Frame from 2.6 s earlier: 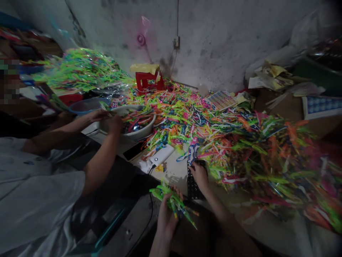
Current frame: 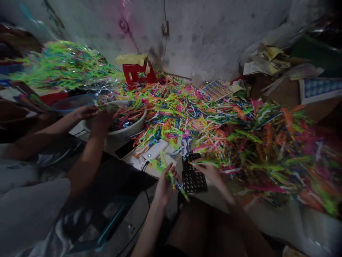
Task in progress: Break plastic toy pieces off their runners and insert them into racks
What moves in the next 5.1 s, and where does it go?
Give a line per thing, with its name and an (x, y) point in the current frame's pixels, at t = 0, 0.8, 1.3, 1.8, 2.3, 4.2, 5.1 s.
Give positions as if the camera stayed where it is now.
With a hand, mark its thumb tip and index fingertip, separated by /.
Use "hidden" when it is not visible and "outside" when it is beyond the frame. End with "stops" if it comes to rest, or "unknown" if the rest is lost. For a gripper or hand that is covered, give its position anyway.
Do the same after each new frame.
small bunch of green and blue toy pieces: (168, 172) (166, 177) (167, 176) (170, 185) (179, 194) (203, 203) (201, 202)
green toy piece: (203, 163) (196, 149) (191, 147) (190, 146) hidden hidden hidden
left hand: (172, 166)/(173, 164) (170, 172)/(171, 170) (174, 172)/(174, 170) (176, 177)/(177, 177) (185, 183)/(191, 187) (220, 209)/(213, 214) (216, 207)/(211, 224)
right hand: (194, 165)/(194, 165) (187, 157)/(189, 157) (186, 149)/(186, 147) (202, 161)/(201, 161) (219, 181)/(213, 178) (220, 216)/(218, 220) (225, 230)/(223, 222)

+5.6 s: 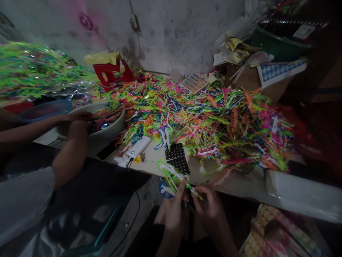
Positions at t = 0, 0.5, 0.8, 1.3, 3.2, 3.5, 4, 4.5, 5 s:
small bunch of green and blue toy pieces: (174, 180) (173, 180) (175, 181) (174, 180) (169, 181) (151, 187) (143, 186) (146, 183) (145, 182)
green and white toy piece: hidden hidden hidden hidden (172, 172) (179, 144) (168, 143) (166, 138) (165, 140)
left hand: (186, 180)/(183, 194) (185, 181)/(183, 195) (186, 181)/(184, 197) (187, 181)/(182, 194) (180, 182)/(177, 186) (156, 179)/(157, 178) (146, 181)/(148, 177) (149, 178)/(151, 173) (148, 178)/(151, 173)
right hand: (197, 194)/(195, 189) (196, 195)/(194, 190) (195, 195)/(194, 189) (195, 199)/(192, 194) (185, 194)/(181, 189) (175, 159)/(174, 158) (168, 154)/(169, 154) stops

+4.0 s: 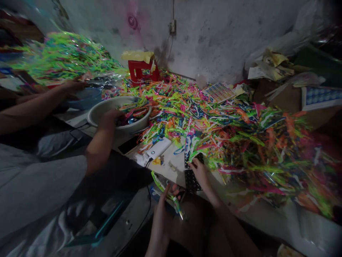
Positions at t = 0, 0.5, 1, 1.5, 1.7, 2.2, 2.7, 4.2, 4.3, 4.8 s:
small bunch of green and blue toy pieces: (166, 194) (170, 191) (169, 190) (175, 187) (174, 193) hidden hidden hidden hidden hidden
lime and white toy piece: hidden hidden (165, 173) (176, 173) (183, 170) (204, 151) (198, 150) (195, 147) stops
blue and white toy piece: hidden hidden hidden hidden (170, 194) (169, 182) (174, 168) (199, 159) (198, 160) (188, 151)
left hand: (169, 189)/(171, 184) (174, 187)/(175, 182) (174, 187)/(175, 181) (180, 188)/(181, 182) (179, 184)/(181, 179) (169, 170)/(175, 171) (179, 163)/(177, 163) (177, 148)/(176, 144) (177, 151)/(177, 146) (177, 151)/(176, 150)
right hand: (189, 163)/(190, 162) (187, 161)/(187, 159) (189, 163)/(188, 161) (182, 206)/(182, 201) (189, 197)/(188, 195) (197, 164)/(196, 162) (194, 163)/(193, 162) (191, 167)/(190, 165) (191, 166)/(190, 165) (189, 166)/(187, 164)

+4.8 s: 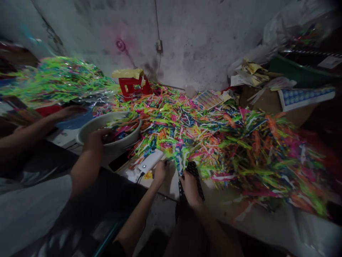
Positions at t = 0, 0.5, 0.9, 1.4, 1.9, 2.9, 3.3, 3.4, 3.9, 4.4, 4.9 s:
black perforated rack: (190, 183) (190, 183) (190, 183) (191, 191) (189, 187) (190, 184) (194, 182) (193, 182) (196, 184) stops
blue and white toy piece: (169, 159) (152, 155) (176, 172) (188, 168) (188, 165) (184, 161) stops
left hand: (169, 162)/(169, 161) (147, 152)/(148, 150) (171, 170)/(170, 168) (186, 201)/(186, 184) (189, 201)/(186, 184) (190, 200)/(187, 185) (189, 198)/(187, 184) (189, 197)/(186, 183) (231, 221)/(232, 204) (239, 204)/(239, 193) (231, 207)/(231, 200)
right hand: (182, 177)/(179, 175) (182, 180)/(182, 176) (179, 186)/(177, 184) (187, 173)/(187, 173) (184, 176)/(185, 175) (184, 176)/(183, 175) (215, 194)/(208, 186) (246, 208)/(239, 195) (270, 214)/(271, 204) (261, 202)/(265, 193) (261, 203)/(258, 199)

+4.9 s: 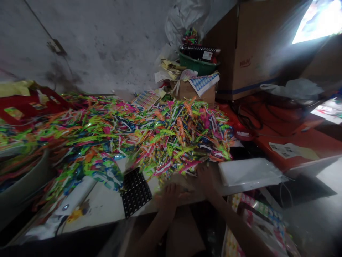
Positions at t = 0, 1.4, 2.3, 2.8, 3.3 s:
large bunch of lime, pink and orange toy pieces: hidden (191, 181) (191, 182) (191, 186) (188, 191)
left hand: (178, 191)/(177, 186) (191, 198)/(189, 186) (180, 187)/(187, 180) (181, 199)/(187, 191) (177, 203)/(186, 196)
right hand: (197, 174)/(196, 172) (198, 185)/(198, 181) unknown

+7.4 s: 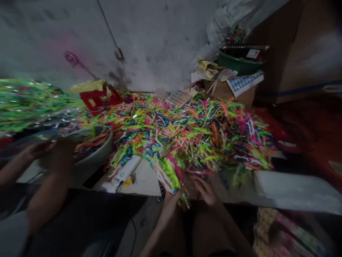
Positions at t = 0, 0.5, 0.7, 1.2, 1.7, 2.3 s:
large bunch of lime, pink and orange toy pieces: (170, 176) (167, 168) (166, 184) (161, 190) (150, 196) (144, 199)
pink and white toy piece: (200, 173) (204, 170) (201, 170) (172, 176) (163, 179) (158, 181)
left hand: (184, 180)/(178, 171) (182, 180)/(176, 172) (178, 196)/(174, 189) (173, 206)/(169, 199) (165, 211)/(162, 201) (159, 214)/(157, 204)
right hand: (193, 183)/(188, 177) (188, 175)/(185, 172) (189, 186)/(185, 184) (176, 199)/(173, 197) (190, 171)/(197, 163) (194, 165)/(196, 160)

